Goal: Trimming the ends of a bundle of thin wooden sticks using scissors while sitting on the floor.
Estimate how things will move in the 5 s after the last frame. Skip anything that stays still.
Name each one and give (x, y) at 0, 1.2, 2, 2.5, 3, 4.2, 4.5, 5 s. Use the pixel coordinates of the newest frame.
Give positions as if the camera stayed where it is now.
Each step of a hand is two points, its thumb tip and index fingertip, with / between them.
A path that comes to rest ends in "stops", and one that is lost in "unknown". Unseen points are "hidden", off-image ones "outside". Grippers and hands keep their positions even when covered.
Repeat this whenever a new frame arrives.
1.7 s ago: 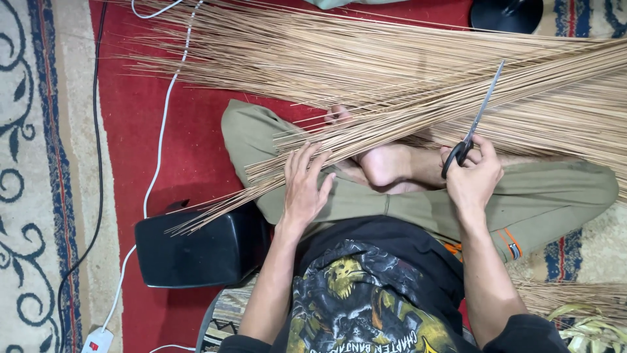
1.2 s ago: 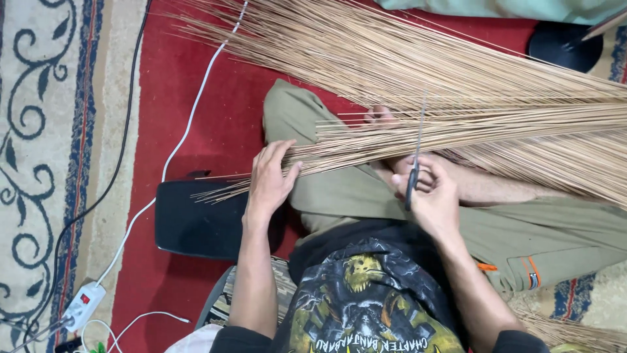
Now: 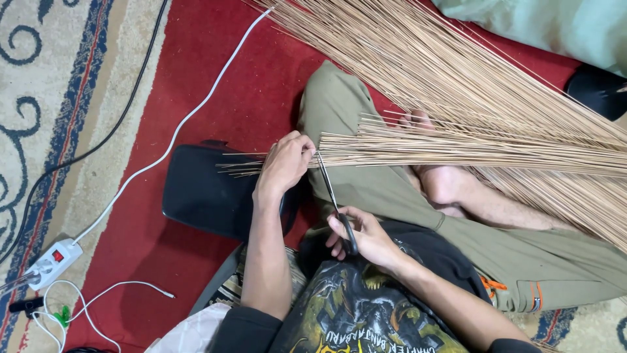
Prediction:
black-handled scissors: (336, 208) (327, 195) (324, 193) (324, 192) (325, 190) (343, 180) (380, 167) (422, 175)
short thin stick offcut: hidden hidden hidden hidden hidden hidden (346, 165) (387, 187)
left hand: (309, 153)/(311, 155) (309, 153)/(310, 155) (309, 154)/(310, 157) (309, 153)/(310, 157) (310, 152)/(310, 155) (320, 146)/(322, 146) (338, 163)/(347, 163) (381, 188)/(391, 185)
right hand: (331, 219)/(329, 222) (318, 200)/(316, 206) (316, 199)/(314, 204) (317, 198)/(314, 203) (317, 198)/(315, 203) (327, 196)/(332, 191) (352, 186)/(367, 174) (389, 190)/(406, 180)

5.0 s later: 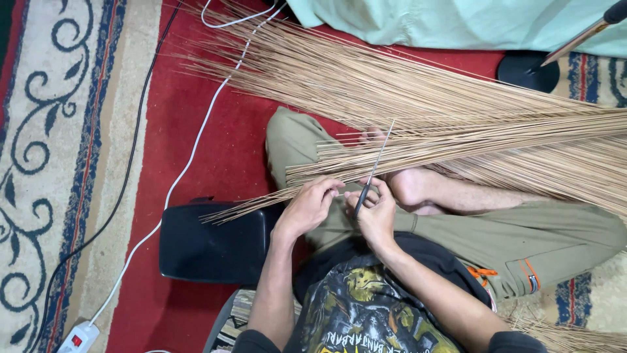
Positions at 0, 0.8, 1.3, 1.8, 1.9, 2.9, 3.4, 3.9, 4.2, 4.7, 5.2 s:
black-handled scissors: (372, 175) (468, 166) (569, 168) (546, 150) (535, 147) (497, 149) (384, 160) (325, 191) (321, 204) (313, 200) (309, 195)
bundle of thin wooden sticks: (436, 146) (436, 146) (436, 146) (492, 111) (491, 111) (480, 118) (441, 128) (416, 128) stops
short thin stick offcut: (343, 193) (408, 169) (493, 187) hidden hidden hidden hidden hidden hidden hidden hidden
left hand: (333, 195)/(343, 190) (379, 168)/(385, 168) (415, 150)/(418, 148) (411, 160)/(420, 142) (411, 161)/(420, 143) (399, 162)/(404, 147) (304, 165)/(302, 160) (287, 172)/(290, 169) (285, 165)/(287, 165) stops
right hand: (346, 195)/(362, 183) (435, 176)/(455, 166) (529, 172)/(554, 166) (512, 159)/(534, 152) (503, 156)/(523, 150) (468, 158)/(488, 151) (370, 175)/(376, 167) (318, 204)/(322, 203) (316, 214)/(319, 218) (308, 204)/(310, 212) (303, 198)/(303, 206)

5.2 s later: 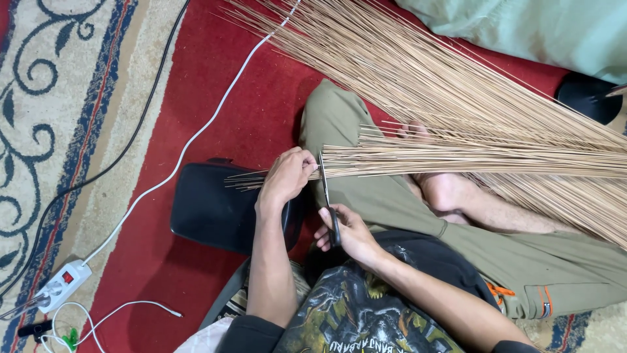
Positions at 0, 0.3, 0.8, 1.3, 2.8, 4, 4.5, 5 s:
black-handled scissors: (329, 204) (329, 202) (327, 201) (328, 205) (375, 176) (414, 184) (470, 195) (522, 210)
short thin stick offcut: hidden hidden hidden hidden (325, 170) (392, 189) (434, 206) (466, 207)
left hand: (312, 168)/(312, 170) (312, 168)/(312, 169) (313, 168)/(313, 170) (313, 171)/(315, 173) (340, 173)/(341, 171) (401, 193)/(402, 191) (437, 210)/(442, 207) (448, 206)/(458, 199)
right hand: (323, 207)/(320, 213) (322, 209)/(320, 213) (321, 209)/(317, 213) (321, 211)/(318, 214) (350, 197)/(364, 182) (385, 206)/(402, 189) (433, 207)/(456, 193) (484, 217)/(507, 208)

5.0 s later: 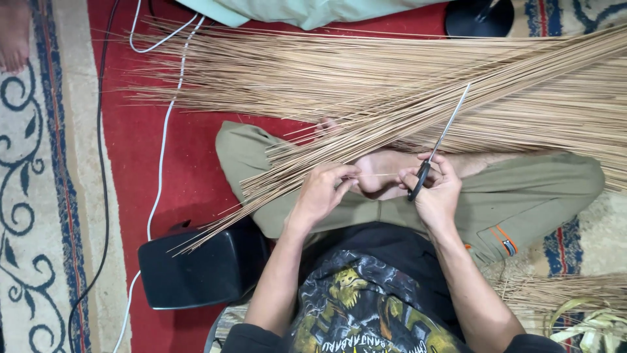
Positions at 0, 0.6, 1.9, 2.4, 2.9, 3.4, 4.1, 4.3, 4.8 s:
black-handled scissors: (433, 153) (523, 142) (409, 138) (317, 170) (271, 207) (264, 233) (257, 239) (254, 231) (256, 226)
bundle of thin wooden sticks: (411, 116) (411, 116) (408, 120) (397, 117) (399, 116) (400, 113) stops
short thin stick offcut: (377, 175) (456, 152) hidden hidden hidden hidden hidden hidden hidden
left hand: (354, 183)/(360, 172) (379, 158)/(385, 150) (305, 172)/(305, 163) (251, 193)/(248, 184) (237, 205)/(239, 200) (232, 206)/(236, 202) (231, 201)/(235, 199) stops
right hand: (402, 175)/(420, 157) (488, 160)/(511, 145) (389, 156)/(402, 139) (308, 190)/(315, 175) (266, 226)/(270, 214) (260, 248)/(265, 243) (250, 248)/(260, 248) (249, 239)/(259, 240) (249, 236)/(259, 237)

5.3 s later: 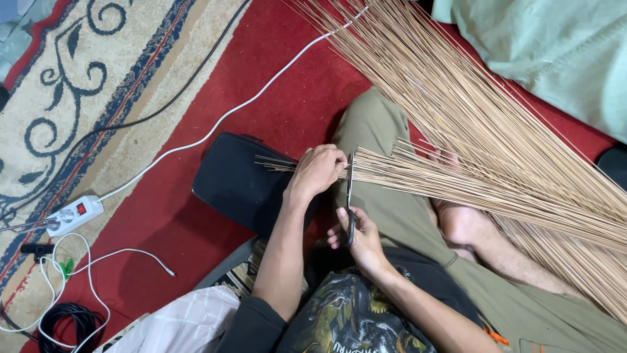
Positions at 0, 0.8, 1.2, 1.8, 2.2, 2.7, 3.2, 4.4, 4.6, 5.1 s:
black-handled scissors: (349, 204) (349, 204) (351, 204) (357, 204) (393, 201) (443, 206) (496, 233) (561, 241) (562, 241) (556, 238)
bundle of thin wooden sticks: (470, 190) (480, 190) (480, 191) (483, 191) (468, 185) (468, 185) (468, 185) (468, 185) (468, 185) (579, 225)
short thin stick offcut: hidden hidden hidden hidden (363, 180) (409, 216) (462, 241) hidden hidden hidden
left hand: (341, 164)/(343, 165) (344, 164)/(346, 166) (345, 165)/(348, 167) (348, 164)/(353, 167) (368, 185)/(371, 181) (408, 226)/(410, 216) (458, 245)/(461, 238) (502, 246)/(507, 241) (504, 249)/(510, 242) (499, 239)/(505, 233)
right hand: (341, 209)/(337, 213) (337, 210)/(338, 214) (339, 210)/(339, 213) (343, 212)/(345, 215) (371, 208)/(382, 202) (417, 222)/(429, 209) (470, 248)/(483, 233) (543, 257)/(561, 243) (542, 252)/(559, 244) (533, 246)/(547, 238)

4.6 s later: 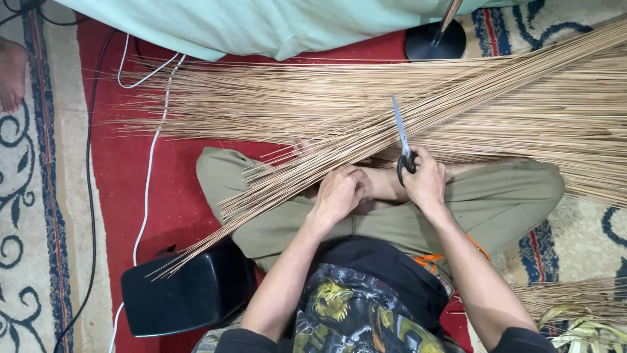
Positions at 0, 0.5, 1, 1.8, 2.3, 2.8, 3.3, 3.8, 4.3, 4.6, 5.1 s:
black-handled scissors: (406, 147) (378, 158) (302, 192) (258, 242) (251, 255) (253, 252) (249, 246) stops
bundle of thin wooden sticks: (396, 122) (380, 137) (339, 154) (316, 159) stops
left hand: (363, 190)/(366, 181) (340, 191)/(341, 184) (251, 204)/(253, 198) (223, 216)/(229, 214) (223, 220)/(227, 219) (222, 214)/(228, 218) stops
right hand: (399, 168)/(407, 150) (366, 178)/(375, 161) (296, 211)/(303, 195) (251, 255)/(262, 249) (245, 266)/(254, 266) (241, 259)/(254, 262) (236, 254)/(250, 257) stops

